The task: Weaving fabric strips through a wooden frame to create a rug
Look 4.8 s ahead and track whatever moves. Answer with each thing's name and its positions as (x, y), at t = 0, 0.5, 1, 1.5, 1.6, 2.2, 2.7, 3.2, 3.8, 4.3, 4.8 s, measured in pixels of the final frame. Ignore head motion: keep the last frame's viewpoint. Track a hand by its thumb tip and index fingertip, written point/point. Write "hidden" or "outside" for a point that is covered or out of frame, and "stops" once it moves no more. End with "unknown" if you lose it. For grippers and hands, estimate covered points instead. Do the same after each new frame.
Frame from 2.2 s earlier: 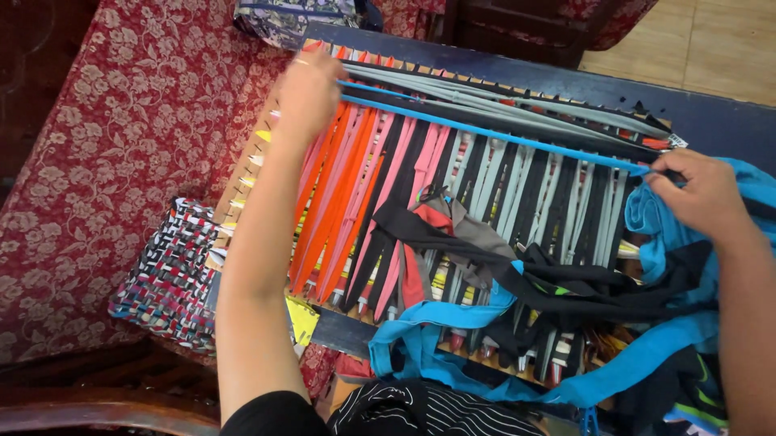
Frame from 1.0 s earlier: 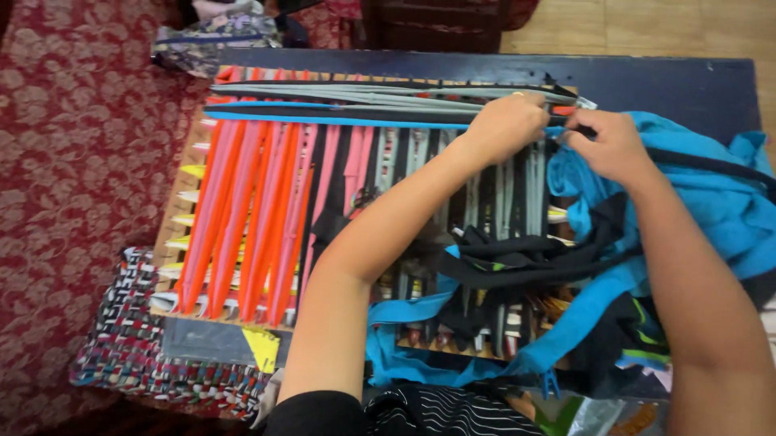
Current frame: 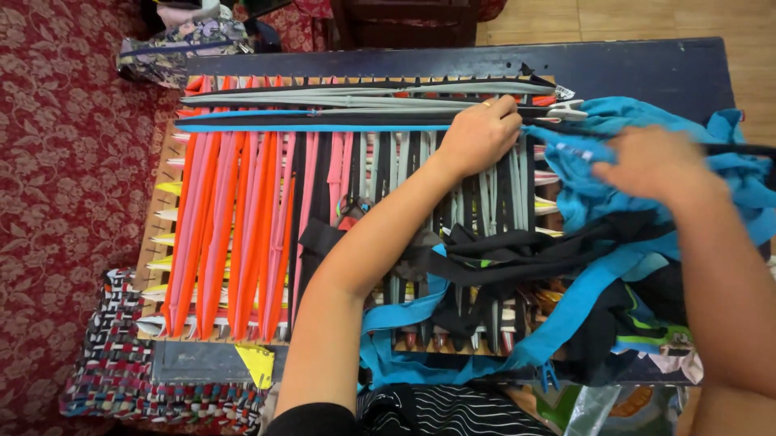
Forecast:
long black fabric strip: (734, 149) (731, 150) (706, 145) (700, 145) (693, 145) (706, 145) (701, 143) (710, 144) (711, 134) (710, 147) (552, 141)
left hand: (516, 127)/(511, 124) (517, 122)/(512, 119) (516, 122)/(509, 121) (515, 124)/(510, 122) (516, 125)/(511, 122) (528, 130)/(519, 121) (521, 125)/(519, 118) (551, 121)/(553, 114) (551, 122)/(544, 128) (546, 125)/(545, 127) (566, 136)/(552, 127)
right hand: (601, 165)/(614, 156) (579, 159)/(595, 131) (598, 157)/(596, 154) (544, 138)/(548, 120) (543, 139)/(545, 125) (573, 123)/(581, 119) (571, 126)/(576, 115) (568, 129)/(571, 120) (574, 131)/(573, 118) (574, 129)/(579, 133) (540, 158)/(546, 162)

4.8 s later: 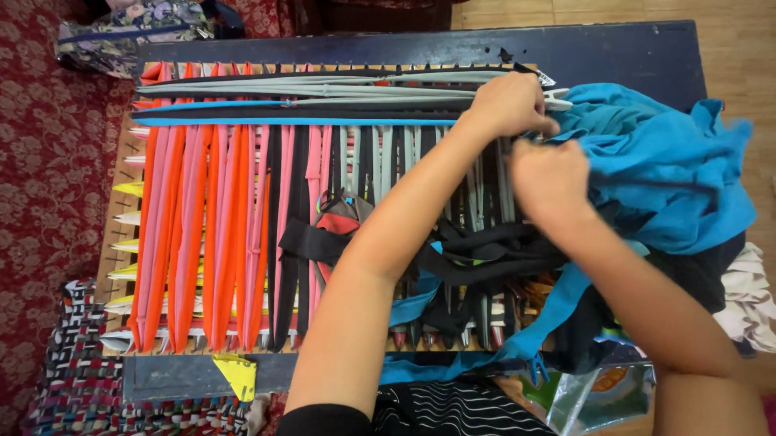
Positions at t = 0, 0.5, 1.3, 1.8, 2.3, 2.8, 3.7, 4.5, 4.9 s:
long blue fabric strip: (412, 121) (411, 123) (424, 121) (418, 119) (540, 155) (588, 197) (378, 135) (372, 116) (362, 116)
long black fabric strip: (533, 137) (638, 202) (581, 186) (570, 183) (559, 168) (614, 202) (419, 134) (344, 128) (348, 127)
shorter blue fabric strip: (552, 309) (552, 309) (552, 309) (552, 309) (552, 309) (543, 324) (365, 328) stops
bunch of black printed fabric strips: (497, 252) (497, 252) (497, 252) (497, 252) (497, 252) (467, 291) (483, 253) stops
white clothespin: (557, 99) (557, 99) (565, 122) (554, 119) (564, 134) stops
amber-handled scissors: (533, 292) (533, 292) (533, 292) (533, 292) (533, 292) (533, 292) (538, 305) (584, 320) (601, 344)
left hand: (546, 131)/(532, 123) (525, 123)/(531, 120) (528, 116)/(535, 92) (504, 147)/(494, 125) (529, 117)/(525, 97) (580, 306)/(605, 237) (336, 148)/(331, 117) (521, 99)/(517, 93) (521, 99)/(515, 106)
right hand: (522, 155)/(528, 158) (511, 177)/(513, 177) (589, 129)/(582, 110) (569, 133)/(563, 81) (558, 194)/(562, 189) (718, 165)/(601, 119) (552, 300)/(552, 288) (602, 347)/(585, 303) (627, 373)/(605, 322)

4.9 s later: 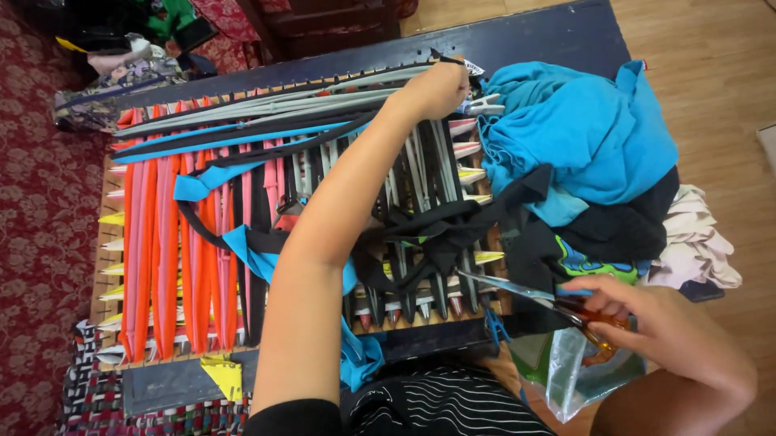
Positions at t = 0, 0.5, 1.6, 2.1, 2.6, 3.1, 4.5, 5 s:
long blue fabric strip: (315, 131) (306, 127) (326, 209) (320, 211) (325, 210) (331, 217) (307, 218) (303, 225)
long black fabric strip: (303, 143) (287, 142) (290, 164) (315, 190) (377, 204) (239, 175) (229, 239) (229, 239)
shorter blue fabric strip: (355, 345) (355, 345) (355, 345) (355, 345) (355, 345) (355, 345) (355, 345) (336, 305)
bunch of black printed fabric strips: (443, 228) (443, 228) (443, 228) (443, 228) (443, 228) (443, 228) (495, 212) (491, 241)
amber-handled scissors: (560, 304) (576, 254) (471, 274) stops
left hand: (459, 91)/(456, 99) (421, 103)/(427, 80) (211, 252)/(202, 241) (265, 198)/(251, 167) (188, 297)/(193, 307) (83, 208)/(91, 208) (168, 291)/(180, 304) (180, 302)/(171, 291)
right hand: (597, 331)/(569, 286) (626, 307)/(616, 258) (371, 126)/(363, 118) (397, 178)/(388, 172) (404, 231)/(393, 223) (384, 210)/(366, 194) (579, 181)/(580, 168) (336, 232)/(332, 230)

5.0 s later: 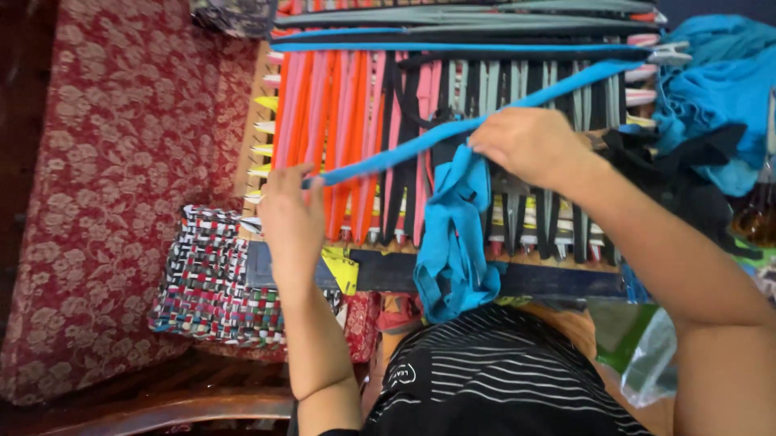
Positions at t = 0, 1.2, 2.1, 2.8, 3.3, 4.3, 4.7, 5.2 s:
long blue fabric strip: (449, 130) (515, 131) stops
shorter blue fabric strip: (458, 218) (360, 196) (425, 181) (371, 172) (403, 180) (372, 187) (386, 185) (434, 197)
bunch of black printed fabric strips: (667, 163) (661, 149) (639, 149) (653, 154) (655, 158) (657, 167) (674, 163) (674, 163)
left hand: (320, 183)/(314, 170) (70, 282)/(76, 276) (561, 201)/(563, 120) (195, 176)/(222, 174) (301, 156)/(282, 148) (346, 176)/(351, 172) (484, 208)/(492, 198) (389, 209)/(400, 204)
right hand: (481, 141)/(475, 140) (655, 153)/(654, 138) (647, 142)/(621, 124) (725, 149)/(745, 123) unknown

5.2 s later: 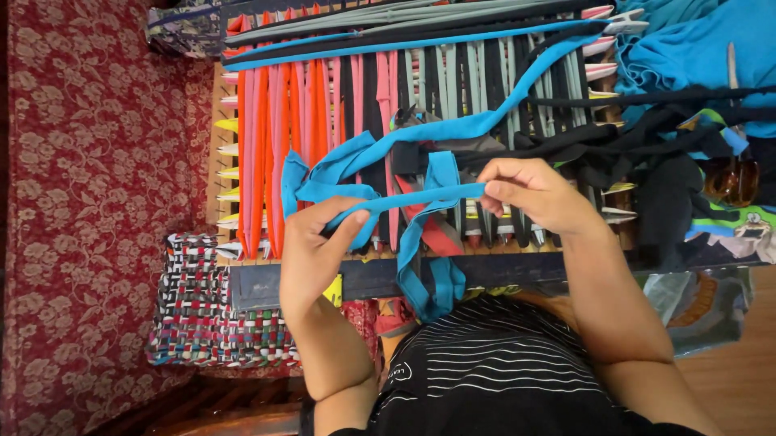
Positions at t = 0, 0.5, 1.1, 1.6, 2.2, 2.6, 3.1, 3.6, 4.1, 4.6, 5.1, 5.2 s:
long blue fabric strip: (479, 125) (479, 125) (417, 125) (507, 125) (559, 131) (559, 129) (557, 140) (580, 135) (578, 133) (588, 138) stops
shorter blue fabric strip: (406, 200) (408, 213) (331, 201) (323, 201) (332, 200) (341, 195) (338, 200) (328, 193) (335, 196) stops
left hand: (363, 215)/(373, 210) (353, 245)/(358, 239) (354, 194)/(373, 220) (423, 180)/(428, 161) (427, 203)/(427, 196) (471, 229)/(466, 213) (453, 216)/(454, 210) (437, 198)/(439, 199) (457, 196)/(454, 192) (465, 218)/(453, 160) (467, 208)/(465, 202) (471, 206)/(466, 192)
right hand: (487, 183)/(484, 197) (500, 163)/(488, 160) (428, 133)/(420, 107) (572, 87)/(562, 75) (430, 124)/(421, 117) (428, 107)/(430, 108) (613, 41)/(606, 29) (450, 191)/(437, 185) (474, 196)/(468, 196) (479, 182)/(474, 187) (476, 184)/(476, 182) (468, 188)/(467, 188)

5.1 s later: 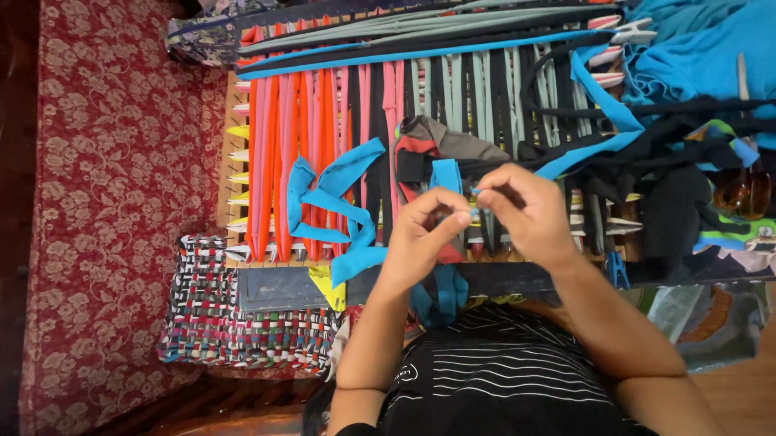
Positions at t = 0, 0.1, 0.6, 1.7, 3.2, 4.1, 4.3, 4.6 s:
long blue fabric strip: (600, 147) (595, 149) (583, 149) (593, 147) (586, 145) (588, 147) (588, 143) (594, 145)
left hand: (470, 218)/(469, 211) (474, 215)/(470, 201) (466, 208)/(461, 198) (465, 233)/(478, 229) (467, 208)/(467, 203) (455, 190)/(459, 184) (462, 199)/(464, 192) (483, 215)/(484, 211)
right hand: (479, 194)/(479, 191) (471, 198)/(470, 198) (466, 204)/(461, 195) (461, 204)/(464, 205) (485, 200)/(485, 203) (467, 219)/(461, 226) (471, 219)/(473, 223) (481, 201)/(486, 197)

